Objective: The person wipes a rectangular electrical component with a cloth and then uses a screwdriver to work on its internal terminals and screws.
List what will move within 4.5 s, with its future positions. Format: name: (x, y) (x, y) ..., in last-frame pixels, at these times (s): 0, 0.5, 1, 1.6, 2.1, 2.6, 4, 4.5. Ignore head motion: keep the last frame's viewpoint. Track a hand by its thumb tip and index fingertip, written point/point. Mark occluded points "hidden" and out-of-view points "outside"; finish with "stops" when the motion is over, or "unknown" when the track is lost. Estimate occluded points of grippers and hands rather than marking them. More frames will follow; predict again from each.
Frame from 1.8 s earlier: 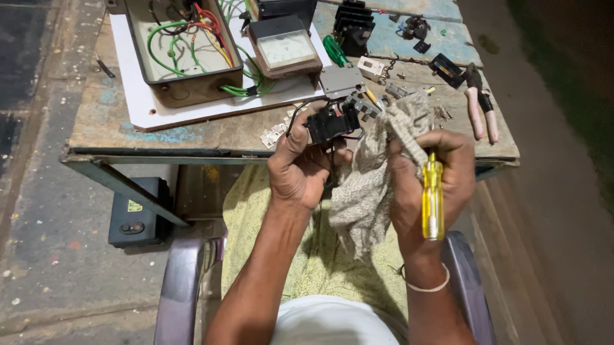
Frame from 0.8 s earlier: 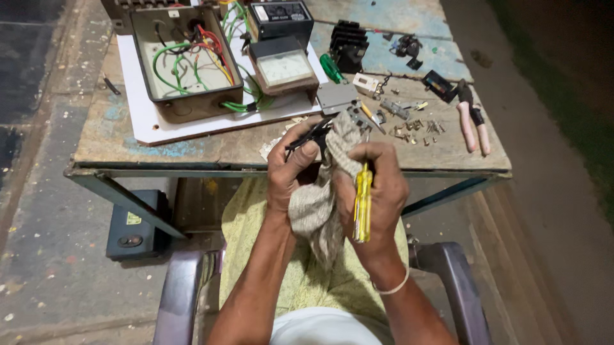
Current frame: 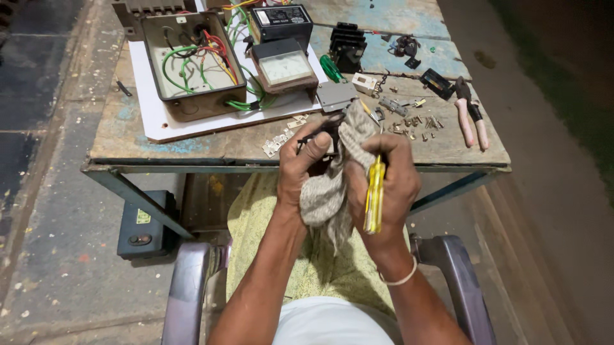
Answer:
black rectangular electrical component: (325, 137) (325, 138) (334, 136) (337, 129) (332, 135) (328, 137) (337, 135) (329, 128)
grey-beige cloth rag: (331, 182) (331, 182) (351, 199) (334, 202) (338, 194) (340, 190) (326, 204) (318, 194)
yellow-handled screwdriver: (375, 188) (375, 194) (405, 208) (376, 195) (375, 187) (373, 189) (371, 190) (348, 196)
left hand: (323, 136)/(337, 120) (328, 142)/(335, 123) (302, 138)/(328, 122) (320, 139)/(335, 119) (333, 145)/(330, 126) (330, 144)/(332, 123) (312, 149)/(324, 136) (309, 141)/(313, 121)
right hand: (352, 154)/(368, 145) (354, 160)/(371, 148) (368, 178)/(385, 167) (345, 155)/(352, 143) (351, 150)/(355, 135) (334, 161)/(345, 136) (333, 156)/(332, 154) (329, 167)/(336, 149)

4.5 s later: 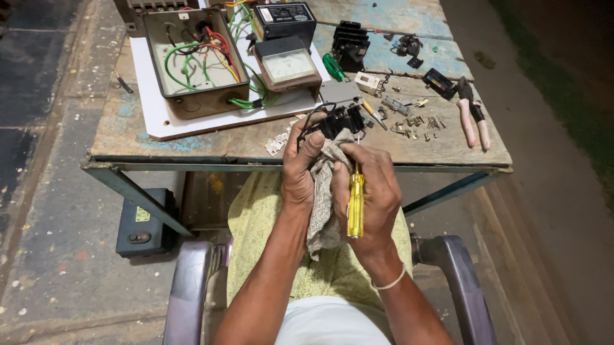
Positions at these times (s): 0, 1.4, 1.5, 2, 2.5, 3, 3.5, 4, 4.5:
black rectangular electrical component: (338, 124) (350, 132) (352, 132) (351, 137) (347, 135) (348, 133) (350, 132) (335, 140) (338, 140)
grey-beige cloth rag: (325, 192) (337, 196) (337, 196) (341, 203) (342, 201) (338, 200) (335, 193) (337, 206) (336, 205)
yellow-handled screwdriver: (356, 194) (399, 204) (398, 200) (403, 184) (402, 178) (397, 186) (369, 189) (380, 178) (382, 182)
left hand: (317, 137)/(321, 117) (340, 149)/(336, 118) (339, 152)/(332, 119) (345, 154)/(345, 126) (336, 149)/(342, 126) (335, 144)/(339, 123) (336, 142)/(338, 120) (342, 151)/(336, 127) (338, 150)/(334, 127)
right hand: (338, 164)/(345, 146) (379, 172)/(359, 157) (379, 165)/(364, 153) (369, 148)/(369, 152) (373, 138)/(368, 140) (367, 150)/(360, 146) (346, 156)/(359, 142) (356, 142)/(360, 137) (352, 148)/(356, 149)

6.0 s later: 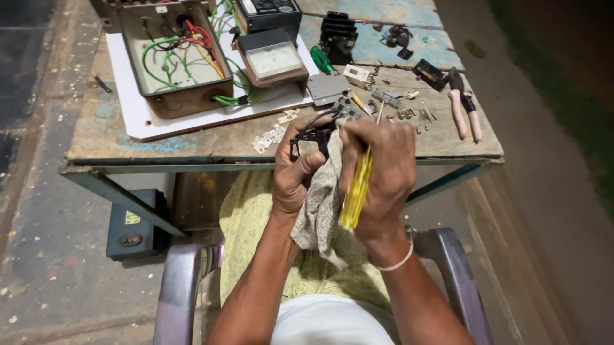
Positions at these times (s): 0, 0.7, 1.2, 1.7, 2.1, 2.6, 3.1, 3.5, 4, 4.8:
black rectangular electrical component: (317, 140) (352, 150) (358, 142) (350, 140) (345, 138) (340, 136) (332, 134) (324, 137) stops
grey-beige cloth rag: (321, 199) (465, 163) (344, 163) (355, 176) (361, 177) (438, 168) (370, 160) (347, 135) (349, 146) (345, 152)
yellow-handled screwdriver: (361, 178) (587, 189) (384, 196) (401, 200) (418, 211) (507, 176) (405, 159) (353, 170) (362, 172) (358, 176)
left hand: (321, 154)/(324, 117) (355, 173)/(345, 111) (367, 164)/(340, 105) (331, 152)/(357, 116) (372, 175)/(351, 120) (325, 159)/(341, 112) (327, 158)/(330, 105) (331, 156)/(328, 113) (326, 161)/(329, 109) (329, 159)/(332, 109)
right hand: (350, 135)/(357, 132) (564, 134)/(547, 127) (348, 167)/(371, 155) (370, 160)/(386, 159) (387, 176)/(397, 176) (477, 143)/(489, 146) (387, 139)/(391, 131) (346, 147)/(345, 139) (350, 149)/(350, 148) (341, 149)/(345, 150)

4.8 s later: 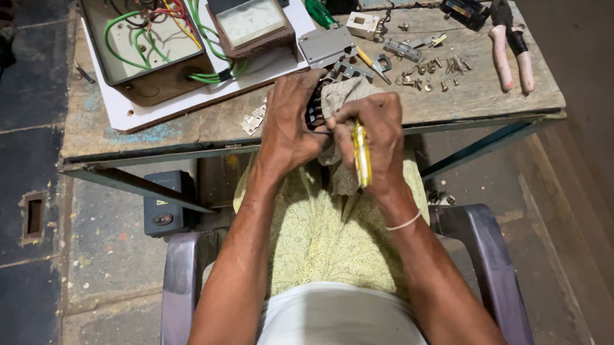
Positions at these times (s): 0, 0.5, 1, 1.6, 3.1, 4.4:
black rectangular electrical component: (319, 107) (317, 113) (322, 109) (319, 108) (332, 104) (321, 110)
grey-beige cloth rag: (343, 120) (336, 133) (345, 107) (339, 107) (367, 137) (335, 121)
yellow-handled screwdriver: (361, 148) (358, 140) (344, 143) (343, 134) (409, 102) (351, 121)
left hand: (329, 130)/(323, 69) (327, 128)/(323, 73) (340, 128)/(326, 74) (331, 121)/(319, 69) (337, 133)/(330, 80) (321, 127)/(323, 76)
right hand: (339, 117)/(342, 118) (328, 115)/(339, 114) (345, 113)/(344, 111) (339, 104)/(335, 100) (374, 84)/(379, 83) (332, 93)/(336, 94)

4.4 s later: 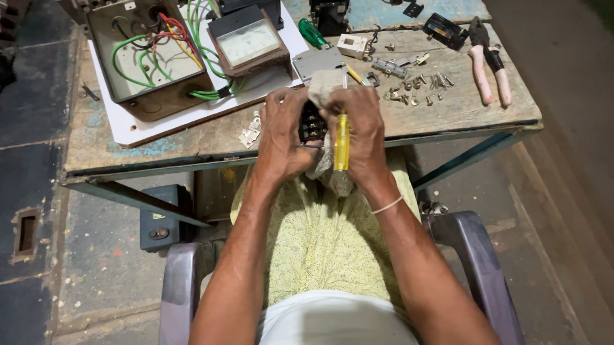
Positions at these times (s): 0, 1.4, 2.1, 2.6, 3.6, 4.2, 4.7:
grey-beige cloth rag: (327, 132) (349, 161) (340, 167) (336, 166) (351, 158) (346, 130) (414, 88)
yellow-handled screwdriver: (342, 132) (368, 89) (371, 128) (377, 146) (403, 155) (345, 163) (530, 11)
left hand: (314, 139)/(315, 91) (323, 140)/(321, 96) (329, 146)/(324, 97) (322, 140)/(323, 97) (332, 142)/(320, 94) (330, 133)/(321, 93) (332, 135)/(317, 91)
right hand: (324, 107)/(327, 108) (341, 89)/(341, 87) (354, 106)/(355, 102) (357, 125)/(357, 122) (373, 128)/(373, 128) (341, 130)/(336, 128) outside

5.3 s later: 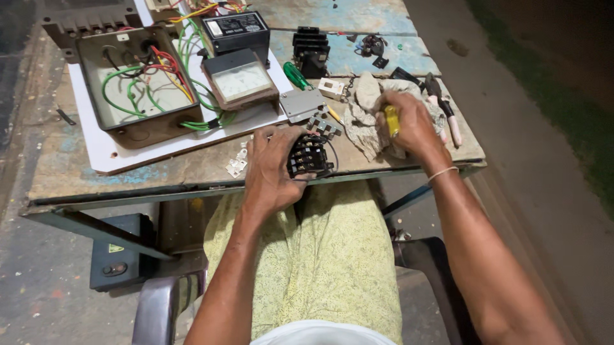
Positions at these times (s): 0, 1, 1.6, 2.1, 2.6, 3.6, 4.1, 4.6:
black rectangular electrical component: (309, 155) (306, 154) (343, 152) (333, 157) (323, 157) (323, 159) (325, 175) (326, 171)
grey-beige cloth rag: (376, 117) (398, 110) stops
yellow-handled screwdriver: (391, 118) (373, 127) (374, 133) stops
left hand: (314, 173)/(307, 131) (317, 171)/(303, 127) (321, 171)/(327, 114) (334, 166)/(319, 143) (328, 159)/(312, 139) (320, 170)/(302, 144) (318, 171)/(305, 136) (320, 169)/(306, 138)
right hand: (384, 112)/(381, 108) (378, 140)/(386, 144) (357, 159)/(357, 130) (339, 168)/(350, 138) (360, 163)/(339, 133) (357, 166)/(344, 148) (317, 222)/(345, 142) (316, 215)/(359, 148)

